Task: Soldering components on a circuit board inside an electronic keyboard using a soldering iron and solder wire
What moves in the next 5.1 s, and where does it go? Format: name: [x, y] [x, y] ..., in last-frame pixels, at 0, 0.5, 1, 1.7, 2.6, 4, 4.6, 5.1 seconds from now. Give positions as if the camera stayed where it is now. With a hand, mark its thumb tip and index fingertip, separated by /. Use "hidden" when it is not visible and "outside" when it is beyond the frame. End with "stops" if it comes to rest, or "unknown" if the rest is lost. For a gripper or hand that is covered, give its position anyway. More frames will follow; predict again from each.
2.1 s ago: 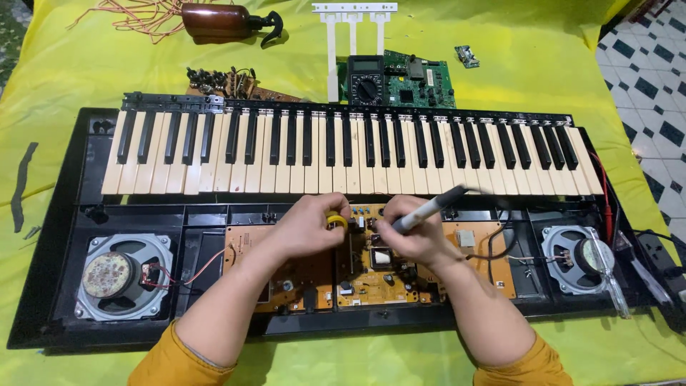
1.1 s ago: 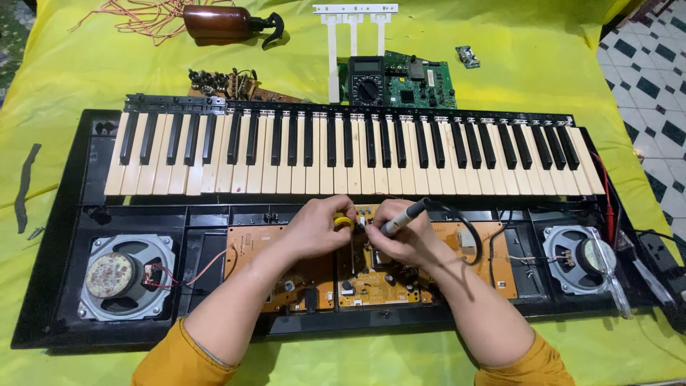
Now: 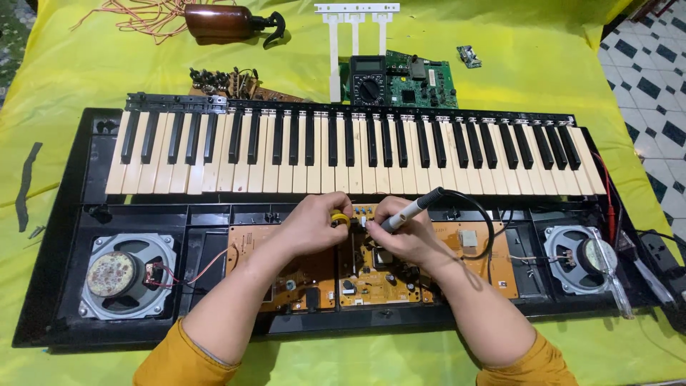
white and grey soldering iron: [408, 212] [408, 213] [407, 213] [404, 231] [404, 224] [401, 235] stops
right hand: [369, 222]/[379, 229] [368, 223]/[378, 229] [368, 223]/[379, 231] [365, 233]/[378, 243] [365, 229]/[379, 236] [360, 238]/[376, 251] stops

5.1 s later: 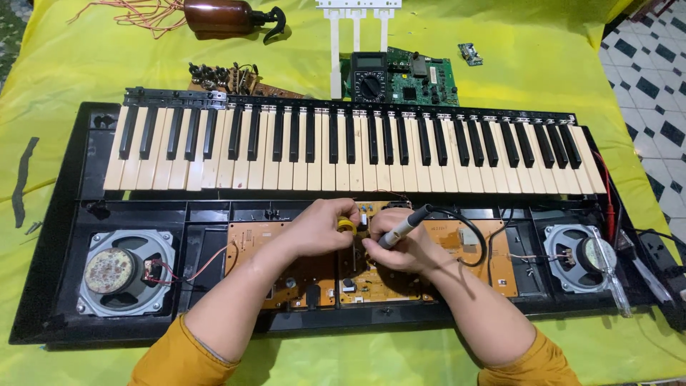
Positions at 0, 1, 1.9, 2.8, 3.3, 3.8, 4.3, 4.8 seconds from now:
white and grey soldering iron: [401, 229] [428, 204] [400, 235] [399, 230] [399, 226] [451, 202] [443, 199] [447, 197]
yellow solder wire spool: [345, 225] [351, 246] [350, 245] [349, 244] [349, 244] [336, 208] [333, 199] [341, 207]
left hand: [351, 235]/[354, 225] [354, 255]/[362, 240] [350, 255]/[355, 242] [351, 254]/[358, 243] [352, 254]/[357, 242] [348, 204]/[345, 193] [343, 193]/[337, 182] [353, 202]/[346, 189]
right hand: [363, 234]/[379, 248] [379, 216]/[393, 228] [359, 244]/[376, 251] [358, 240]/[375, 248] [359, 237]/[374, 246] [400, 212]/[403, 222] [389, 202]/[395, 192] [394, 192]/[396, 193]

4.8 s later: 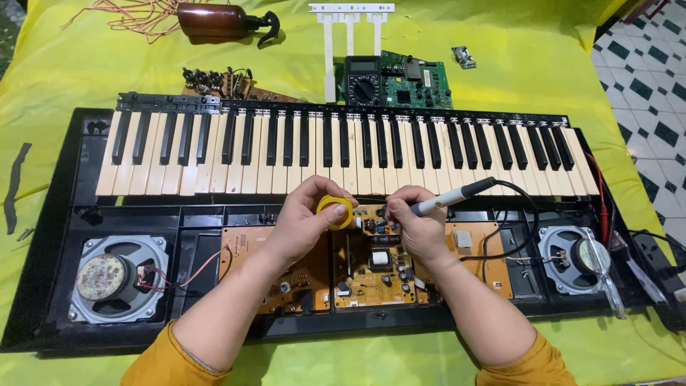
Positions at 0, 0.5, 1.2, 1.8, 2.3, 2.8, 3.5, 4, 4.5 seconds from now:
white and grey soldering iron: [441, 200] [455, 194] [467, 208] [442, 204] [437, 193] [459, 198] [447, 202] [439, 204] [434, 202]
yellow solder wire spool: [334, 212] [329, 202] [337, 206] [340, 213] [342, 213] [342, 214] [363, 203] [358, 212] [357, 210]
left hand: [346, 207]/[340, 194] [335, 194]/[330, 184] [338, 200]/[343, 194] [341, 208]/[346, 202] [342, 210]/[348, 203] [343, 208]/[348, 203] [367, 206]/[372, 200] [364, 211]/[369, 204] [364, 209]/[368, 203]
right hand: [388, 196]/[390, 197] [404, 189]/[407, 197] [449, 201]/[419, 196] [412, 194]/[394, 197] [407, 180]/[392, 193] [434, 182]/[416, 204] [412, 189]/[406, 209] [405, 193]/[402, 211] [399, 194]/[401, 212]

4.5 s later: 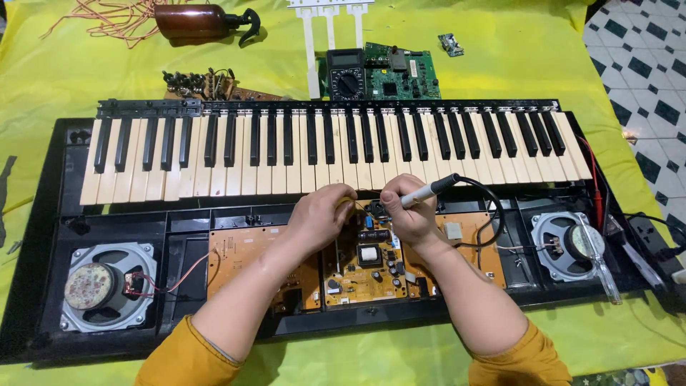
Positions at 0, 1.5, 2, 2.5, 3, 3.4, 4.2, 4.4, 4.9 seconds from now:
white and grey soldering iron: [419, 194] [432, 177] [429, 178] [439, 173] [432, 171] [438, 168] [434, 166] [440, 168] [422, 198]
left hand: [350, 204]/[355, 198] [360, 215]/[372, 207] [360, 210]/[372, 207] [361, 211]/[374, 206] [364, 210]/[375, 205] [375, 215]/[385, 206] [368, 211]/[382, 199] [366, 209]/[377, 199] [367, 213]/[373, 206]
right hand: [383, 188]/[387, 206] [395, 173]/[398, 193] [393, 175]/[398, 196] [401, 168]/[401, 192] [395, 172]/[397, 192] [400, 169]/[403, 188] [396, 171]/[402, 189] [401, 168]/[404, 189] [387, 187]/[398, 209]

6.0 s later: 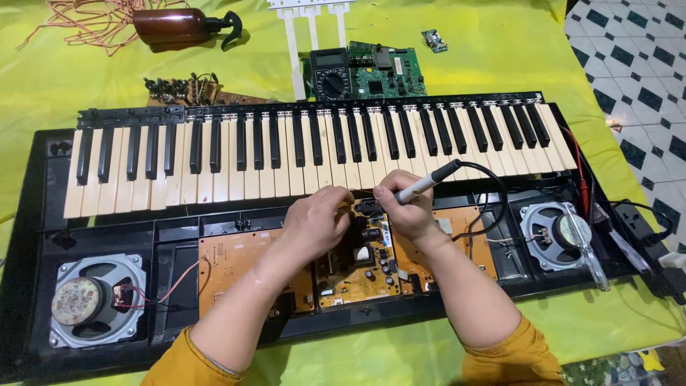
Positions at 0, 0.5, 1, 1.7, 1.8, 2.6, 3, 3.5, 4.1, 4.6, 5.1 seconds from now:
white and grey soldering iron: [417, 188] [412, 182] [408, 187] [412, 188] [420, 185] [415, 174] [425, 172] [423, 161] [424, 158] [430, 170] [405, 196]
yellow solder wire spool: [343, 210] [343, 216] hidden hidden hidden hidden hidden hidden hidden [350, 224] hidden
left hand: [344, 212]/[348, 205] [345, 214]/[351, 207] [352, 229]/[355, 219] [356, 234]/[360, 225] [356, 233]/[361, 223] [358, 227]/[365, 222] [368, 234]/[372, 232] [368, 235]/[375, 233] [368, 235]/[374, 233] [353, 229]/[357, 217] [348, 238]/[356, 221]
right hand: [375, 184]/[382, 203] [370, 183]/[375, 200] [366, 187]/[374, 202] [369, 186]/[380, 203] [378, 182]/[385, 200] [375, 176]/[380, 194] [383, 172]/[386, 192] [382, 169]/[385, 189] [384, 163]/[388, 185] [384, 172]/[388, 196] [363, 196]/[374, 214]

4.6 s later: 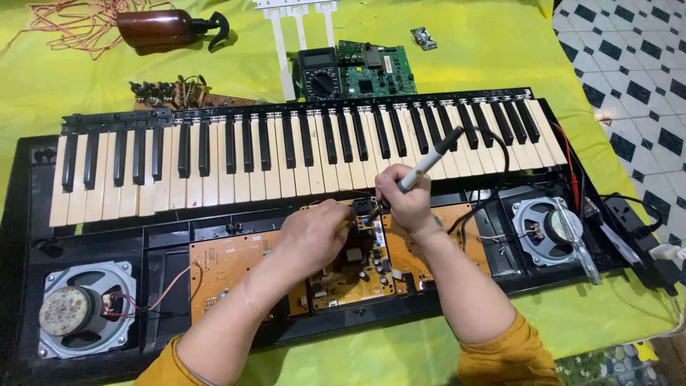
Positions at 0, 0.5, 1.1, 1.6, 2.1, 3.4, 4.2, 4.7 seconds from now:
white and grey soldering iron: [421, 168] [396, 196] [396, 195] [394, 195] [394, 195] [468, 244] [459, 257] [461, 257]
yellow solder wire spool: [342, 225] hidden hidden hidden hidden [359, 254] stops
left hand: [345, 230]/[349, 218] [341, 239]/[348, 222] [344, 240]/[349, 224] [343, 243]/[353, 225] [345, 243]/[352, 226] [360, 243]/[363, 240] [362, 243]/[362, 241] [362, 243]/[367, 235]
right hand: [375, 172]/[379, 196] [354, 196]/[366, 214] [355, 195]/[366, 211] [353, 197]/[366, 211] [353, 196]/[365, 212] [425, 232]/[430, 232] [411, 245]/[418, 243] [412, 245]/[419, 245]

